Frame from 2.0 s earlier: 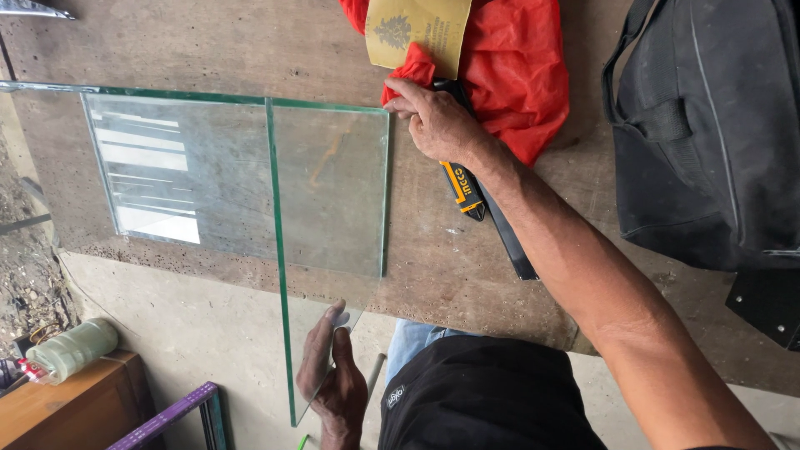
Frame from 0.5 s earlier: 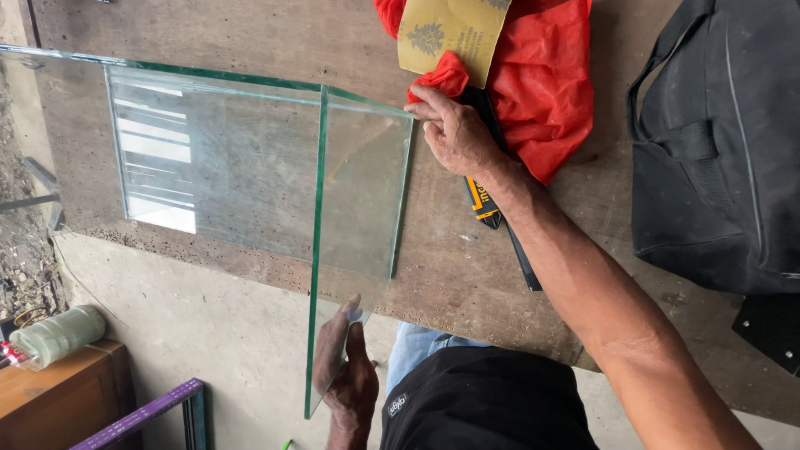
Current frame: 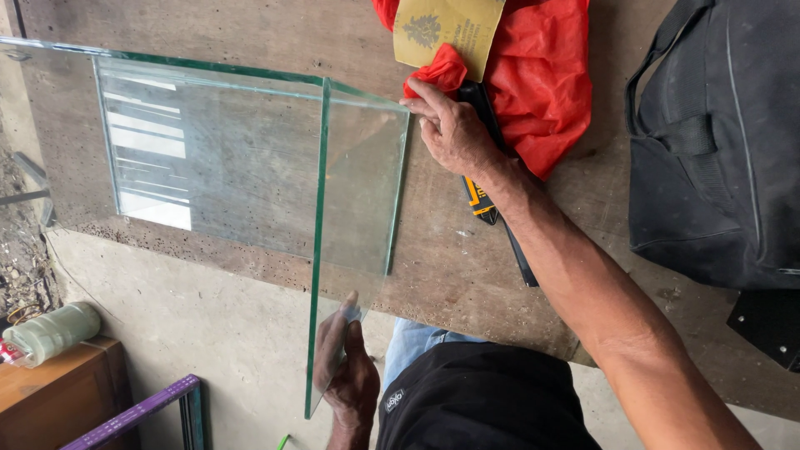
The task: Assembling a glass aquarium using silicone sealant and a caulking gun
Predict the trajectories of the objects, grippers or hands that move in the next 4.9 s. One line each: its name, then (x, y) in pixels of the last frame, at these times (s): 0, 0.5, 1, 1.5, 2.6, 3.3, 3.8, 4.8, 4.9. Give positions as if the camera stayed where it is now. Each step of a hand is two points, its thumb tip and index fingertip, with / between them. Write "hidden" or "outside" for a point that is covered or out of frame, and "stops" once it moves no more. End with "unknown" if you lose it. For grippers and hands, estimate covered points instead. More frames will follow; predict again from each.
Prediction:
small rectangular glass panel: (358, 219) (358, 219) (355, 218) (369, 223) (428, 217) (432, 215) (435, 219) (406, 224) (398, 224)
left hand: (355, 323)/(348, 306) (357, 323)/(350, 307) (352, 317)/(345, 304) (366, 315)/(321, 303) (355, 291)/(350, 303) (360, 283)/(352, 301) (362, 281)/(353, 299) (390, 283)/(372, 270) (395, 286)/(379, 265)
right hand: (427, 121)/(409, 83) (429, 120)/(410, 78) (419, 129)/(395, 94) (417, 135)/(387, 117) (408, 136)/(381, 104) (416, 130)/(387, 96) (415, 134)/(386, 97) (396, 124)/(390, 101) (400, 127)/(395, 103)

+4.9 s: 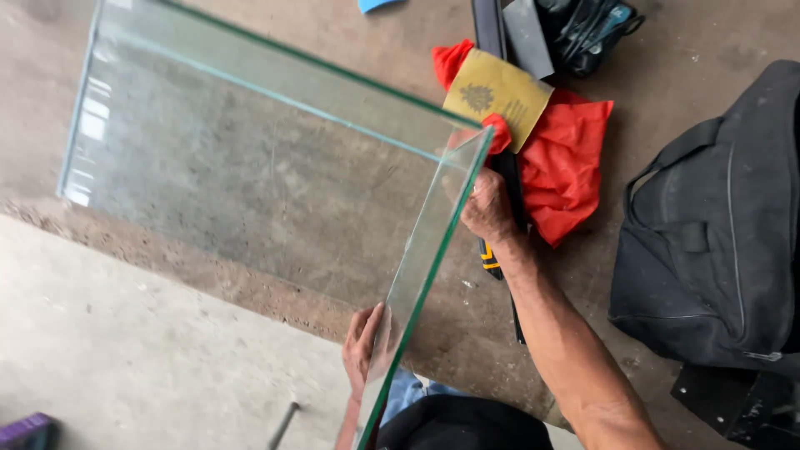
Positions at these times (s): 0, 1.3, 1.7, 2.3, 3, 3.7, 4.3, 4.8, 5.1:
small rectangular glass panel: (421, 265) (381, 264) (379, 263) (381, 267) (394, 269) (394, 273) (456, 243) stops
left hand: (397, 327)/(385, 303) (402, 313)/(400, 306) (404, 311)/(406, 303) (403, 312)/(403, 304) (357, 352)/(362, 322) (475, 92)/(496, 76) (510, 95)/(536, 96) (519, 100)/(531, 101) (518, 97)/(529, 102)
right hand: (449, 175)/(449, 153) (471, 167)/(464, 140) (471, 168)/(466, 142) (464, 169)/(457, 146) (461, 165)/(456, 142) (456, 168)/(457, 145) stops

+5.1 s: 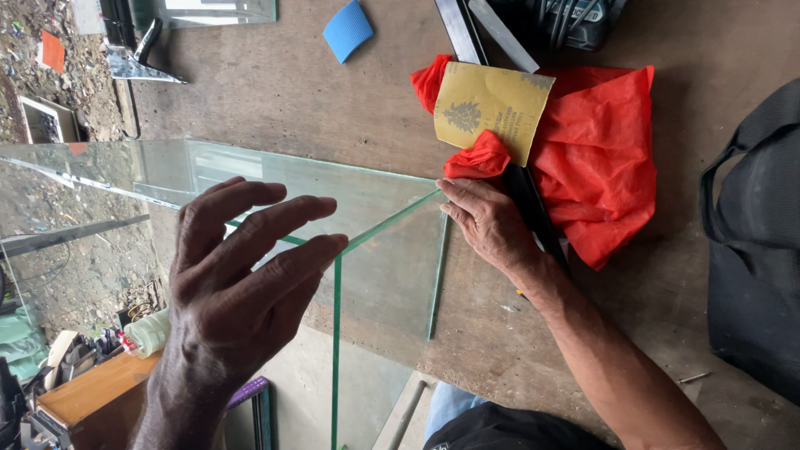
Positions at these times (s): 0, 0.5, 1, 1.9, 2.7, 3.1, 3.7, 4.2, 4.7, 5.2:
small rectangular glass panel: (388, 328) (386, 327) (390, 325) (389, 331) (386, 332) (387, 337) (383, 337) (377, 345) (336, 386) (352, 375)
left hand: (329, 243)/(336, 248) (330, 243)/(328, 256) (329, 243)/(338, 252) (334, 237)/(332, 249) (340, 304)/(308, 247) (348, 279)/(330, 285) (352, 364)/(336, 349) (348, 449)/(339, 430) outside (369, 446)/(352, 438)
right hand: (442, 206)/(440, 183) (441, 206)/(438, 183) (468, 191)/(452, 176) (388, 271)/(390, 213) (390, 272)/(393, 213) (388, 274)/(392, 213) (433, 243)/(436, 183) (454, 227)/(444, 188) (352, 306)/(340, 247) (352, 311)/(345, 234)

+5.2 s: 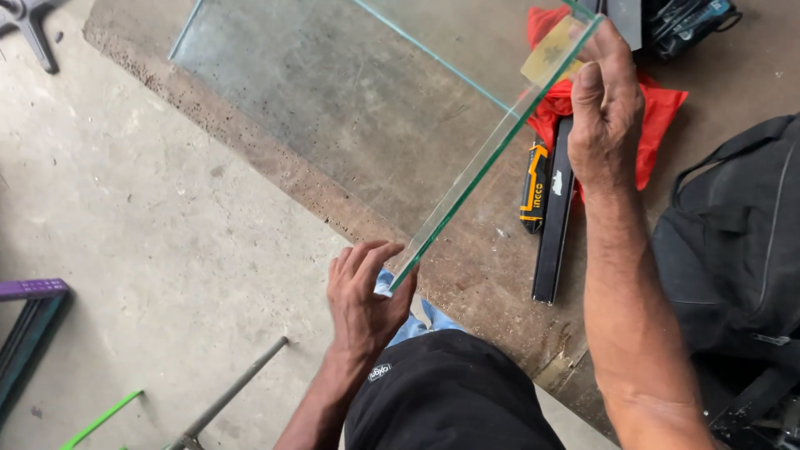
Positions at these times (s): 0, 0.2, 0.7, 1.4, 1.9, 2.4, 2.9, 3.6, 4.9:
small rectangular glass panel: (485, 166) (484, 166) (485, 173) (485, 169) (474, 167) (469, 168) (463, 161) (475, 174) (445, 179)
left hand: (416, 264)/(403, 251) (421, 262)/(399, 241) (415, 250)/(398, 244) (408, 248)/(406, 240) (424, 243)/(413, 242) (424, 241)/(414, 239) (428, 241)/(412, 234) (393, 285)/(375, 266) (427, 307)/(380, 238)
right hand: (593, 73)/(602, 20) (550, 88)/(554, 43) (519, 108)/(533, 76) (509, 124)/(548, 71) (517, 142)/(556, 85) (560, 109)/(579, 60) (558, 97)/(565, 55) (548, 106)/(569, 27) (545, 106)/(580, 33)

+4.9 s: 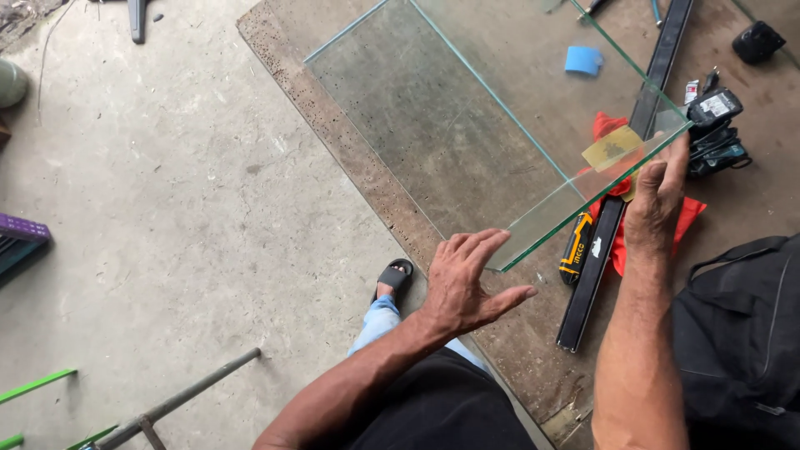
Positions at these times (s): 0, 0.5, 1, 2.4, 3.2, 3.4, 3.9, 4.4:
small rectangular glass panel: (569, 200) (570, 200) (577, 204) (628, 266) (797, 337) (776, 326) (722, 315) (715, 316)
left hand: (535, 294)/(507, 231) (529, 263)/(519, 247) (528, 257)/(527, 244) (575, 328)/(599, 306) (475, 335)/(470, 290) (421, 327)/(413, 292) (343, 351)/(336, 368) (320, 383)/(326, 384)
right hand: (662, 165)/(684, 129) (654, 187)/(674, 152) (593, 270)/(593, 244) (645, 282)/(661, 247) outside outside (784, 349)/(795, 341) outside

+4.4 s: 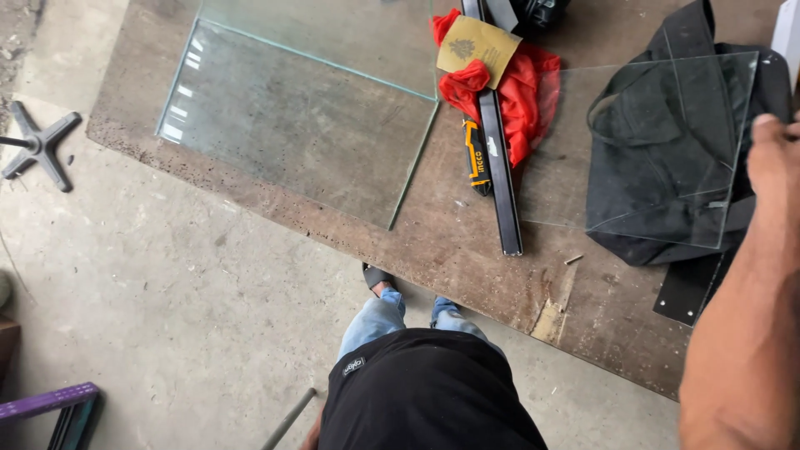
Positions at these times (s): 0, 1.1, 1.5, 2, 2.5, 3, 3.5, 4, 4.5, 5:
left hand: (342, 398)/(352, 395) (250, 377)/(263, 370) (157, 283)/(184, 282) outside outside outside outside outside outside outside
right hand: (751, 118)/(765, 134) (234, 283)/(242, 270) (227, 234)/(228, 226) (159, 88)/(170, 74) (123, 9)/outside outside outside outside outside outside

